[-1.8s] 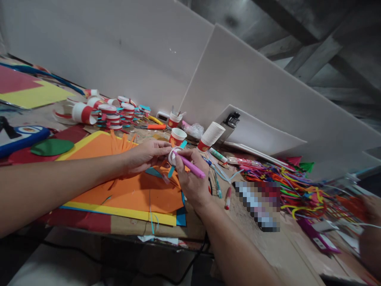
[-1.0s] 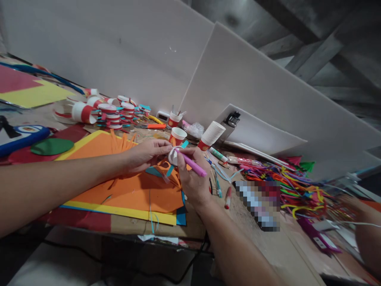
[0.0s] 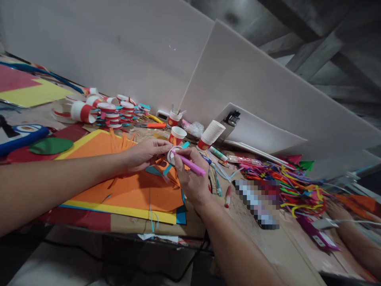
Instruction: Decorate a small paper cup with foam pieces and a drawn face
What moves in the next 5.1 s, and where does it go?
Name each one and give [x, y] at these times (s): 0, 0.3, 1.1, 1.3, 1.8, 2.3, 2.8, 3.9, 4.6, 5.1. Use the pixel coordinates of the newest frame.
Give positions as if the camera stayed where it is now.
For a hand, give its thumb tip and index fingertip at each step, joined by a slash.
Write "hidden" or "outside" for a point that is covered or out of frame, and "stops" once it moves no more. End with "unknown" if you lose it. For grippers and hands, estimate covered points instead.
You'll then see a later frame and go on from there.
left hand: [175, 147]/[172, 154] [175, 148]/[175, 154] [175, 147]/[178, 154] [174, 148]/[178, 151] [173, 144]/[174, 149] [174, 153]/[175, 144] [176, 153]/[174, 149] [176, 153]/[177, 151] stops
right hand: [175, 156]/[175, 155] [175, 156]/[174, 156] [175, 159]/[174, 160] [177, 157]/[176, 158] [179, 154]/[179, 152] [181, 153]/[181, 151] [183, 150]/[183, 149] [182, 151]/[180, 151] [179, 153]/[179, 152] [178, 154]/[178, 152]

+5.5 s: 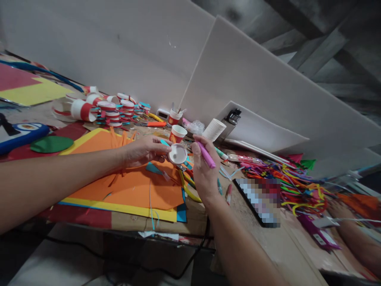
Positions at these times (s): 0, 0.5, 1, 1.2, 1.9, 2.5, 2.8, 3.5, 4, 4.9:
pink marker pen: [205, 153] [197, 153] [200, 152] [203, 151] [196, 158] [194, 158] [194, 158] stops
right hand: [195, 143]/[194, 138] [184, 148]/[185, 143] [187, 146]/[191, 141] [195, 143]/[195, 139] [183, 148]/[184, 147] [183, 148]/[183, 148] [183, 148]/[183, 149] [182, 148]/[182, 149] [180, 150]/[181, 149] [177, 151]/[178, 151]

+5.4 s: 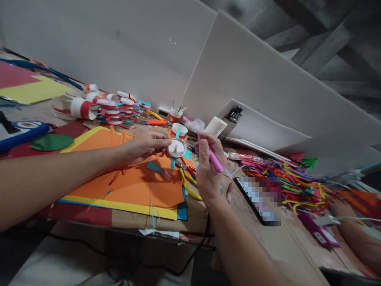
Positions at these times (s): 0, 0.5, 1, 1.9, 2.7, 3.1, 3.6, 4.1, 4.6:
small paper cup with teal and orange foam strips: [177, 149] [172, 156] [179, 146] [176, 144] [176, 146] [176, 148] stops
pink marker pen: [211, 156] [195, 152] [202, 152] [196, 155] [196, 154] [195, 155] [194, 156] [193, 157] [192, 158]
left hand: [174, 142]/[174, 147] [173, 145]/[175, 149] [176, 148]/[176, 149] [176, 143]/[170, 146] [177, 145]/[170, 148] [176, 147]/[171, 149] [178, 147]/[172, 150] stops
right hand: [202, 141]/[199, 136] [178, 150]/[182, 143] [188, 143]/[193, 144] [186, 146]/[188, 145] [186, 145]/[187, 146] [185, 146]/[187, 146] [184, 146]/[186, 147] [183, 147]/[184, 147] [180, 148]/[181, 148]

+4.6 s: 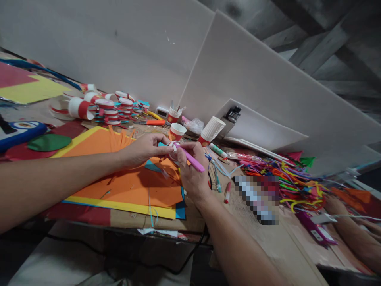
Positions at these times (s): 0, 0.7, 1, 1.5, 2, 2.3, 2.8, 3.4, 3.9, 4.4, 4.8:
pink marker pen: [190, 158] [198, 151] [196, 152] [199, 152] [199, 156] [194, 155] [194, 155] [192, 156] [191, 157] stops
left hand: [177, 150]/[172, 152] [173, 144]/[170, 150] [172, 139]/[172, 146] [175, 147]/[176, 149] [174, 144]/[171, 145] [176, 146]/[171, 147] [176, 149]/[171, 148] stops
right hand: [178, 148]/[180, 148] [189, 141]/[187, 139] [182, 146]/[184, 143] [185, 144]/[189, 140] [192, 143]/[190, 140] [185, 145]/[186, 144] [185, 145]/[185, 144] [183, 145]/[183, 146] [181, 146]/[181, 146] stops

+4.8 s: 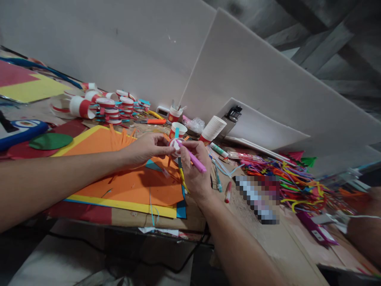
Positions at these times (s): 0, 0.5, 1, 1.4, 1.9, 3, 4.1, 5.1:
small paper cup with teal and orange foam strips: [177, 147] [177, 147] [177, 148] [177, 147] [177, 146] [177, 145] [175, 137] [174, 142]
left hand: [177, 149]/[173, 150] [178, 150]/[173, 151] [178, 150]/[173, 151] [178, 150]/[172, 149] [177, 149]/[172, 148] [177, 148]/[172, 147] [174, 140]/[169, 138] [173, 135]/[169, 141]
right hand: [181, 147]/[181, 146] [181, 149]/[180, 148] [183, 147]/[181, 147] [185, 146]/[184, 146] [186, 145]/[185, 146] [188, 143]/[187, 146] [183, 146]/[183, 148] [188, 145]/[184, 145]

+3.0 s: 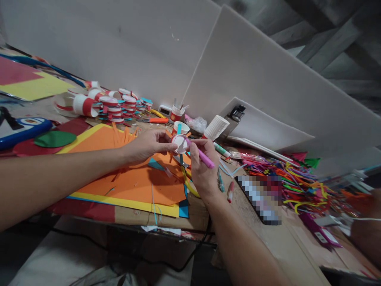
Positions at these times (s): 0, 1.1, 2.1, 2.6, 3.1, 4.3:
small paper cup with teal and orange foam strips: [180, 144] [178, 136] [177, 141] [178, 147] stops
pink marker pen: [201, 154] [197, 156] [199, 155] [200, 156] [198, 156] [194, 160]
left hand: [180, 147]/[175, 146] [177, 140]/[172, 137] [176, 134]/[172, 140] [177, 139]/[181, 142] [177, 139]/[179, 143] [176, 139]/[177, 144]
right hand: [192, 142]/[190, 145] [186, 145]/[186, 148] [192, 144]/[188, 144] [191, 143]/[188, 145] [189, 144]/[187, 146] [182, 151]/[180, 149]

